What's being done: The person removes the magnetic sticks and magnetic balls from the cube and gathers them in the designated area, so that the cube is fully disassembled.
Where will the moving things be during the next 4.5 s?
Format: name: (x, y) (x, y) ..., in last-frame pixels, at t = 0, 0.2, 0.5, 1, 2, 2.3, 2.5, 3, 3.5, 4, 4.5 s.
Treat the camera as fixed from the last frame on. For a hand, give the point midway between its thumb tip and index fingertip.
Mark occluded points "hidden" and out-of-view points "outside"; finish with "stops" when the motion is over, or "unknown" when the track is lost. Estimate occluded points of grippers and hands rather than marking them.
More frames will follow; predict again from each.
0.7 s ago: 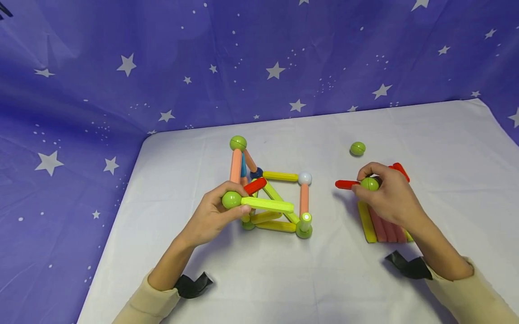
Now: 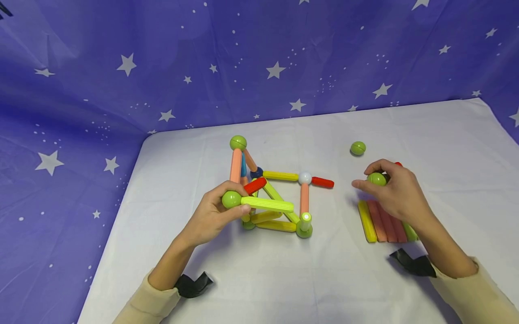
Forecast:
green magnetic ball: (376, 181) (370, 189) (369, 196) (362, 204) (376, 145) (375, 146) (375, 146) (376, 147) stops
short red magnetic stick: (323, 183) (323, 183) (323, 183) (323, 183) (323, 183) (323, 183) (323, 183) (323, 183) (320, 181) (323, 178) (367, 169)
right hand: (360, 181) (356, 187) (352, 195) (352, 207) (374, 144) (373, 145) (373, 144) (339, 161) (316, 185) (318, 180) (358, 167)

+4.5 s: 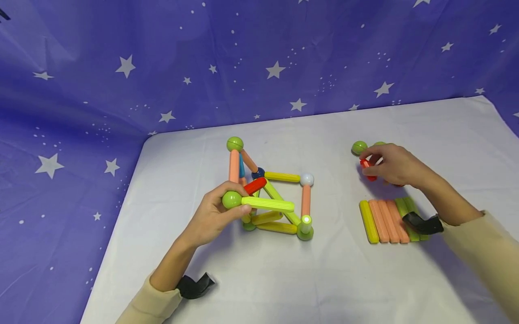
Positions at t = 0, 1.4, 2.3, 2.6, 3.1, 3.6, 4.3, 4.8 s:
short red magnetic stick: (368, 169) hidden (378, 176) stops
long lime magnetic stick: (306, 224) (306, 224) (304, 220) (306, 217) (350, 209) (420, 209) (431, 217) (428, 219)
right hand: (360, 167) (343, 190) (299, 232) (302, 229) (344, 221) (417, 207) (429, 213) (425, 214)

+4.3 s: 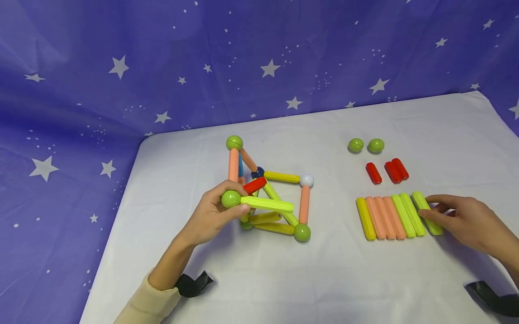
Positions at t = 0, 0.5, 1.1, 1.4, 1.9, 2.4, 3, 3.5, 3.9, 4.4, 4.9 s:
long lime magnetic stick: (267, 204) (267, 204) (267, 204) (267, 204) (269, 205) (285, 201) (315, 196) (372, 197) (429, 200) (439, 207) (433, 213)
right hand: (426, 209) (421, 209) (397, 214) (328, 222) (273, 213) (291, 208) (320, 206) (376, 204) (428, 203) (445, 214) (440, 217)

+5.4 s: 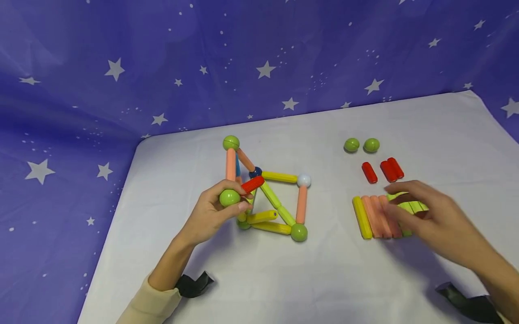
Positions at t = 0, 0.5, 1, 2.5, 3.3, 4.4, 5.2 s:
long yellow magnetic stick: (261, 216) (261, 216) (261, 218) (337, 224) (353, 221) (354, 222) (351, 212)
right hand: (381, 203) (261, 222) (255, 224) (322, 208) (338, 202) (340, 212) (260, 194)

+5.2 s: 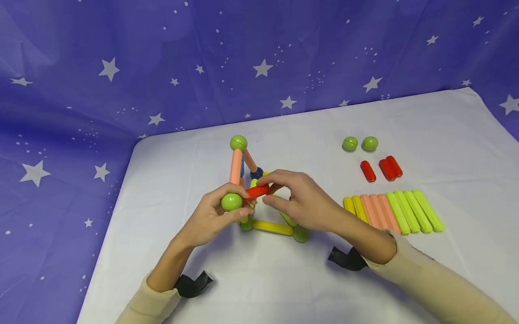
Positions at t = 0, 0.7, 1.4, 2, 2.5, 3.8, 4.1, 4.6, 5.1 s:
magnetic stick-and-ball cube frame: (255, 189) (258, 188) (263, 192) (265, 191) (265, 191) (262, 193) (264, 194) (267, 196) (268, 196)
short red magnetic stick: (258, 192) (269, 197) (348, 175) (411, 162) (403, 163) stops
left hand: (247, 207) (252, 205) (248, 205) (249, 206) (249, 205) (243, 201) (243, 204) (249, 209) (243, 185)
right hand: (258, 195) (271, 201) (353, 179) (419, 164) (411, 166) (295, 236) (300, 235) (305, 233) (306, 232)

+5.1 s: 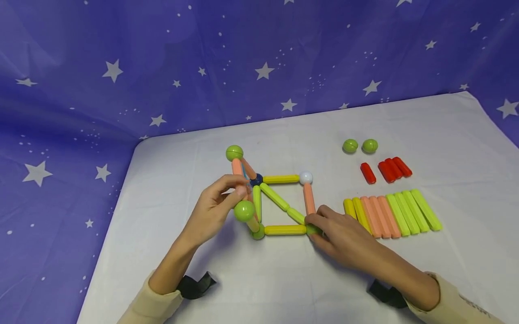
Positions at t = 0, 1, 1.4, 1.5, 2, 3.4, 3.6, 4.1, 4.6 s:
magnetic stick-and-ball cube frame: (269, 197) (270, 197) (272, 196) (272, 196) (269, 200) (259, 208) (259, 211) (267, 211) (268, 211)
left hand: (245, 186) (234, 156) (239, 153) (238, 153) (235, 166) (219, 188) (220, 195) (237, 214) (240, 214)
right hand: (307, 233) (308, 232) (308, 232) (308, 232) (312, 219) (272, 220) (278, 218) (288, 225) (286, 222)

